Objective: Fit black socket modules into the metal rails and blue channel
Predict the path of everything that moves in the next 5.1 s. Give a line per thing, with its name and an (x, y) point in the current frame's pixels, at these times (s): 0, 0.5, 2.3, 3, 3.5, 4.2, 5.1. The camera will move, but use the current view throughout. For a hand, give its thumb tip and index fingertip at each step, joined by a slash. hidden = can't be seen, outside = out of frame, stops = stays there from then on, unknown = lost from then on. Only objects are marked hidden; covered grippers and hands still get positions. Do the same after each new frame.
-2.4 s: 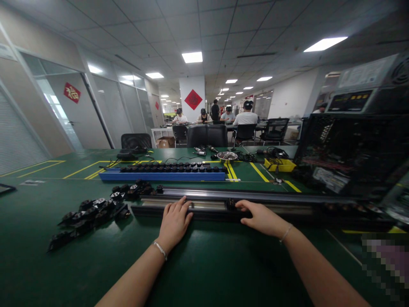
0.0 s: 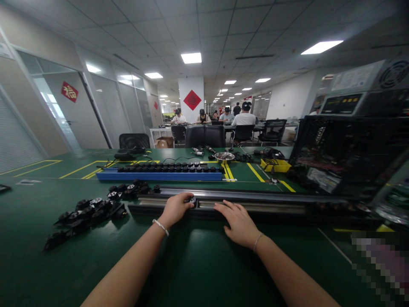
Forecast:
black socket module: (192, 201) (176, 201) hidden (102, 202) hidden hidden hidden
black socket module: hidden (324, 207) (324, 207) (324, 207) (324, 207) (317, 206) (296, 204)
left hand: (191, 204)/(193, 195) (174, 203)/(178, 195) unknown
right hand: (229, 228)/(214, 208) (230, 228)/(214, 208) (230, 227)/(215, 208) (229, 228)/(215, 209) (229, 215)/(224, 207) (310, 203)/(321, 205) (291, 205)/(298, 207)

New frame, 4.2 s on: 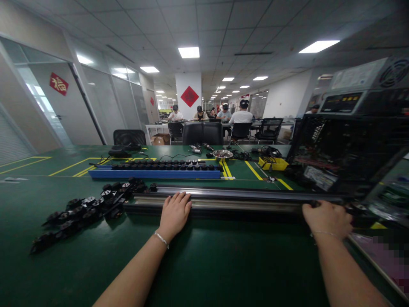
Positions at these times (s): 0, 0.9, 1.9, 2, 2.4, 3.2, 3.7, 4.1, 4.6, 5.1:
black socket module: (315, 205) (295, 202) (257, 201) (253, 200) (243, 201) (224, 202) (214, 200) (209, 200) (196, 200) (183, 199)
right hand: (308, 202)/(318, 203) (289, 203)/(296, 205) (251, 202)/(259, 204) (248, 202)/(256, 203) (239, 205)/(245, 204) (229, 208)/(225, 198) (224, 215)/(218, 196) (223, 221)/(215, 203) (223, 224)/(214, 208) (224, 226)/(214, 208)

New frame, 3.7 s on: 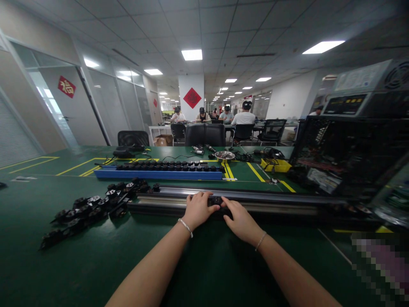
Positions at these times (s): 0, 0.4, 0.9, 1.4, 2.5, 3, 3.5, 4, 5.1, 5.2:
black socket module: (215, 201) (211, 201) (198, 200) (186, 200) (154, 198) (138, 196) hidden hidden hidden hidden
left hand: (218, 207)/(212, 195) (215, 205)/(211, 198) (200, 205)/(198, 198) (186, 204)/(186, 197) (152, 202)/(154, 194) (137, 200)/(139, 194) unknown
right hand: (226, 216)/(219, 197) (225, 222)/(216, 204) (224, 225)/(215, 209) (226, 227)/(216, 209) (227, 228)/(216, 210) (228, 227)/(216, 209) (228, 227)/(216, 209) (237, 207)/(232, 196) (314, 203)/(326, 201) (312, 203)/(323, 201)

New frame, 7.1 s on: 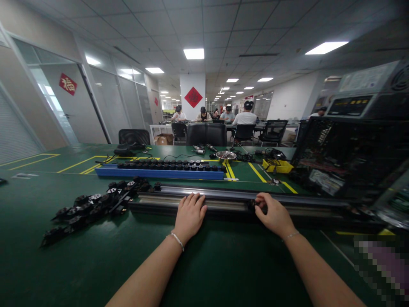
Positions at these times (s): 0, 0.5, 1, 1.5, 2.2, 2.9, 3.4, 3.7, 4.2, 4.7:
black socket module: (252, 206) (241, 205) (232, 204) (224, 204) (208, 203) (207, 201) (199, 202) (193, 201) (182, 200) (168, 199)
right hand: (258, 207)/(256, 198) (248, 211)/(245, 204) (242, 215)/(235, 206) (236, 220)/(226, 207) (227, 225)/(218, 207) (222, 225)/(213, 207) stops

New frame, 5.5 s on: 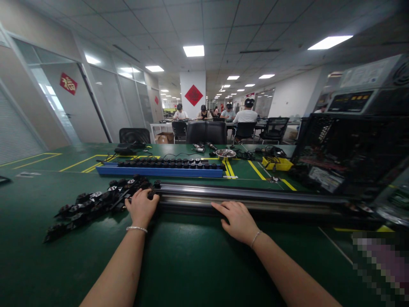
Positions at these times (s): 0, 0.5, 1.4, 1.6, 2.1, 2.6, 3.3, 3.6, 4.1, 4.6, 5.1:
black socket module: (152, 194) (143, 195) (130, 194) (128, 194) (117, 195) (116, 195) hidden hidden hidden hidden hidden
black socket module: (355, 207) (355, 207) (355, 207) (355, 207) (355, 207) (355, 207) (355, 207) (349, 208) (343, 208) (337, 208) (320, 207)
left hand: (155, 195)/(152, 192) (146, 194)/(143, 191) (134, 193)/(132, 190) (133, 192)/(130, 190) (124, 195)/(118, 193) (125, 194)/(111, 190) (198, 203)/(199, 194) stops
right hand: (224, 220)/(213, 204) (224, 221)/(213, 204) (224, 221)/(213, 204) (224, 221)/(213, 204) (225, 221)/(214, 204) (225, 220)/(214, 204) (295, 187)/(298, 179) (336, 208)/(354, 211) unknown

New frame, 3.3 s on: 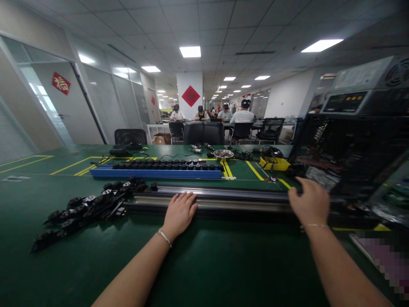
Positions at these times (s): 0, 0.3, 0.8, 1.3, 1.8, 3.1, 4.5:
black socket module: (350, 208) (346, 208) (341, 208) (335, 208) (319, 207) (278, 206) (234, 203)
right hand: (294, 188)/(296, 179) (334, 207)/(351, 210) unknown

